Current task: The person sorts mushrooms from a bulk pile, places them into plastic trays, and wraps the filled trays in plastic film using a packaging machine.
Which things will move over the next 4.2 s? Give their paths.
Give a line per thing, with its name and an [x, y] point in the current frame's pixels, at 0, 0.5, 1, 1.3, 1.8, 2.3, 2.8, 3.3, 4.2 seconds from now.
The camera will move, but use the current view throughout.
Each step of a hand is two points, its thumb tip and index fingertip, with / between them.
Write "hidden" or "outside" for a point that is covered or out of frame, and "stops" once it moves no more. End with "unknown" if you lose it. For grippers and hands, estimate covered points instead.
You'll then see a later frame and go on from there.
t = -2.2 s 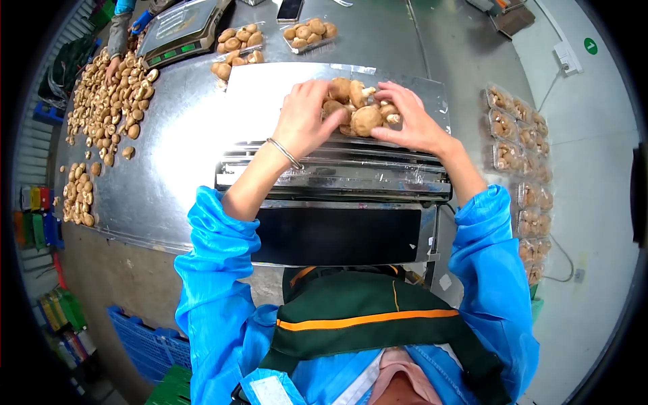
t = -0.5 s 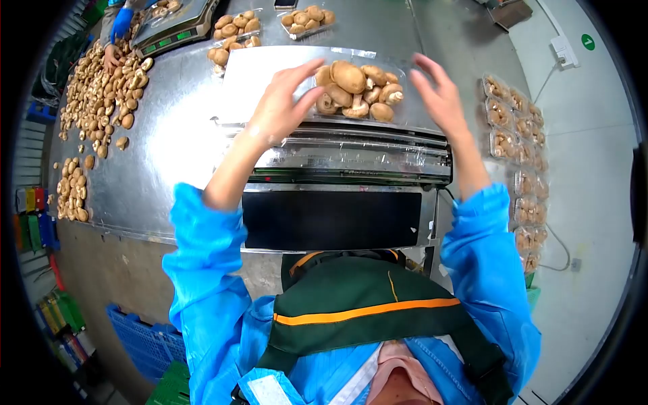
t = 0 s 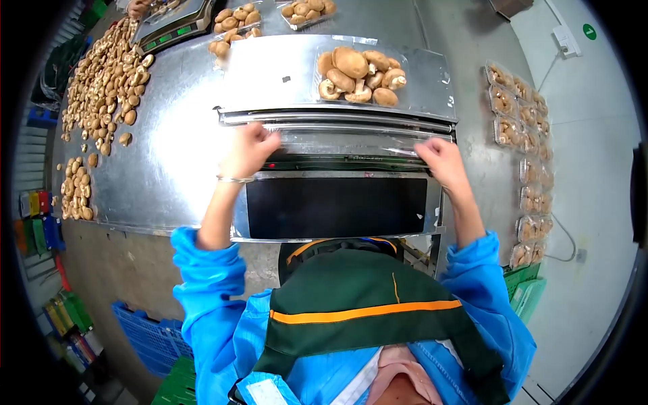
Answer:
clear tray of mushrooms: [360, 77] [360, 77] [358, 89] [356, 203] [348, 205] [342, 265] [510, 199] [514, 168] [497, 149]
clear tray of mushrooms: outside outside outside outside outside outside outside outside [179, 69]
sheet of clear plastic film: [346, 149] [365, 11] [359, 81] [351, 200] [341, 206] [345, 259] [516, 197] [515, 167] [495, 148]
left hand: [279, 134]/[267, 146] outside [314, 49]/[326, 66] [275, 175]/[305, 175] [251, 184]/[258, 194] [332, 252]/[342, 242] [443, 186]/[451, 171] [173, 129]/[164, 119] [158, 88]/[156, 90]
right hand: [418, 146]/[425, 157] outside [409, 60]/[392, 77] [423, 181]/[404, 175] [433, 209]/[427, 223] [349, 273]/[350, 266] [533, 209]/[520, 189] [531, 169]/[521, 164] [505, 164]/[507, 160]

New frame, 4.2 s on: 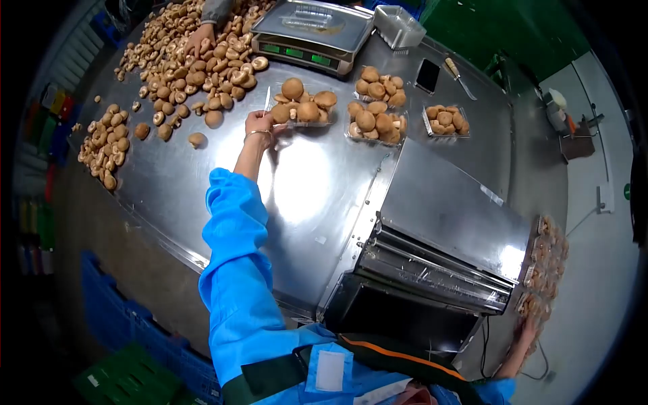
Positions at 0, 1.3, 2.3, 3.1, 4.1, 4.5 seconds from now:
clear tray of mushrooms: [302, 105] [503, 260] [524, 278] [496, 279] [391, 356] [396, 374]
sheet of clear plastic film: hidden [468, 293] [496, 335] [501, 283] [391, 356] [399, 370]
left hand: [273, 115]/[267, 113] [493, 263]/[505, 230] [449, 334]/[442, 348] [508, 259]/[493, 251] [333, 338]/[337, 346] [423, 377]/[431, 365]
right hand: [533, 318]/[534, 314] [490, 266]/[508, 238] [536, 327]/[534, 330] [529, 272]/[512, 263] [435, 363]/[433, 362] [394, 375]/[393, 360]

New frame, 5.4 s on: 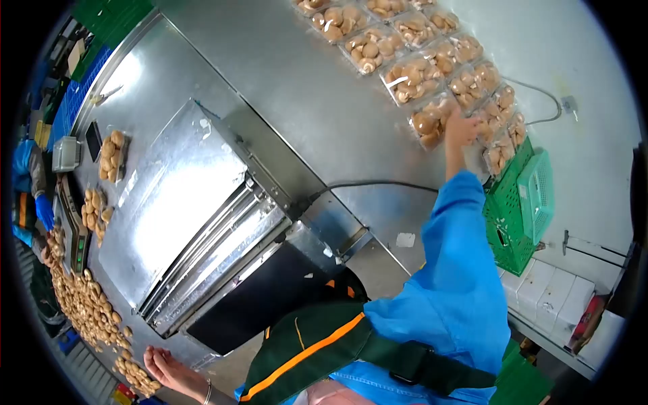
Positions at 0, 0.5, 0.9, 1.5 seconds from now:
clear tray of mushrooms: [411, 80] [404, 85] [400, 89] [400, 89]
clear tray of mushrooms: [435, 122] [446, 115] [437, 128] [392, 155]
sheet of clear plastic film: [411, 80] [404, 85] [400, 89] [400, 89]
sheet of clear plastic film: [435, 122] [446, 115] [437, 128] [392, 155]
left hand: [149, 352]/[146, 346] [140, 345]/[134, 337] [122, 345]/[118, 339] [116, 251]/[118, 252]
right hand: [449, 102]/[460, 104] [395, 106]/[415, 77] [416, 136]/[433, 111] [362, 194]/[359, 176]

